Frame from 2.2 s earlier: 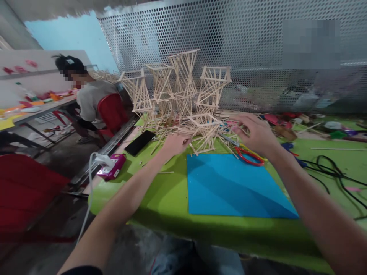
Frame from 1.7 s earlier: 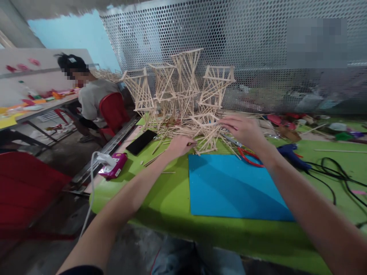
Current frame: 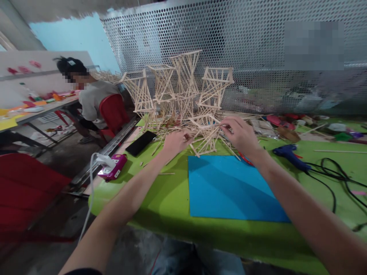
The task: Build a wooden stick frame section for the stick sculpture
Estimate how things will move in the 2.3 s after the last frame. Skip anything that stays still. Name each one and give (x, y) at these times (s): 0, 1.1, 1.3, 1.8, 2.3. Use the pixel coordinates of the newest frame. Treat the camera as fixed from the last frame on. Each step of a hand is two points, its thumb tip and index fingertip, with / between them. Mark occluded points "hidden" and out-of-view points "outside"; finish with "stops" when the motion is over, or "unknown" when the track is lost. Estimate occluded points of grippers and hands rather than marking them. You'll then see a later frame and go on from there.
left hand: (193, 139)/(190, 138) (201, 144)/(199, 145) (203, 146)/(200, 146) (201, 146)/(200, 146) (210, 159)/(212, 159)
right hand: (223, 128)/(218, 124) (231, 141)/(229, 142) (224, 147)/(223, 148) (216, 153)/(217, 153) (215, 155)/(215, 155)

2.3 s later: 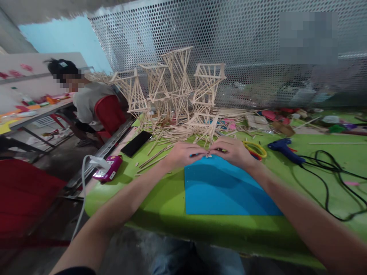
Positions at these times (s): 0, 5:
left hand: (204, 156)/(207, 156) (190, 145)/(193, 142)

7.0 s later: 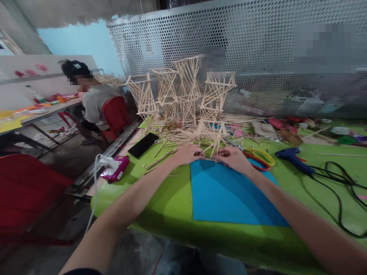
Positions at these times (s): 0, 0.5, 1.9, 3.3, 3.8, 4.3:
right hand: (212, 156)/(216, 158) (210, 157)/(219, 157) (219, 152)/(223, 155) unknown

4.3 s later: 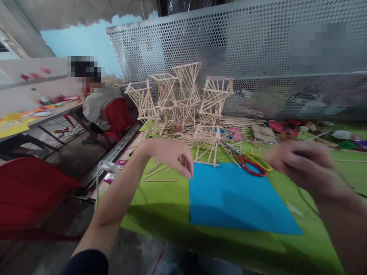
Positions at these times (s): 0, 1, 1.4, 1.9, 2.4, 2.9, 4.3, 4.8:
small twisted wooden stick frame: (207, 144) (208, 141) (207, 141) (208, 140) (208, 141) (210, 141) (207, 138) (210, 136)
thin wooden stick: (177, 160) (177, 160) (177, 160) (177, 160) (177, 160) (178, 160) (211, 155) (205, 149)
left hand: (189, 177)/(189, 176) (199, 161)/(198, 158) (199, 161)/(198, 160) (200, 161)/(198, 160) (190, 152)/(189, 151) (172, 168)/(169, 166) (198, 165)/(198, 166) (198, 152)/(197, 145)

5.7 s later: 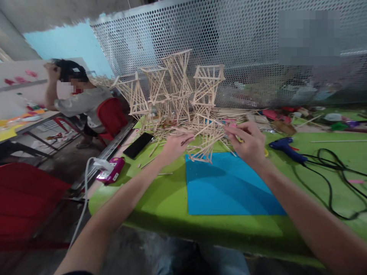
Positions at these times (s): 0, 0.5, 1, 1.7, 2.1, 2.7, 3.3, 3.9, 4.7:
thin wooden stick: (202, 131) (206, 132) (208, 132) (214, 135) (208, 141) (208, 134) (207, 128) (202, 125) (200, 125)
right hand: (229, 133)/(224, 129) (225, 134)/(223, 130) (235, 133)/(234, 131) (234, 136)/(234, 136) (223, 150)/(221, 146) (223, 143)/(226, 144) (229, 133)/(229, 133) (235, 129)/(234, 128) (225, 137)/(224, 132)

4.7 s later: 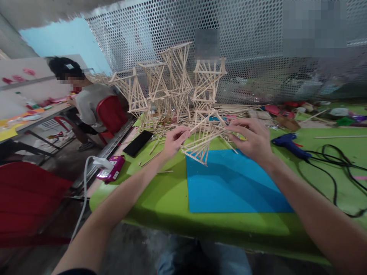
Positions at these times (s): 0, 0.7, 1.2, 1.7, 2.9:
right hand: (227, 134)/(225, 129) (245, 121)/(242, 119) (225, 132)/(223, 131) (255, 113)/(249, 118) (227, 128)/(228, 131)

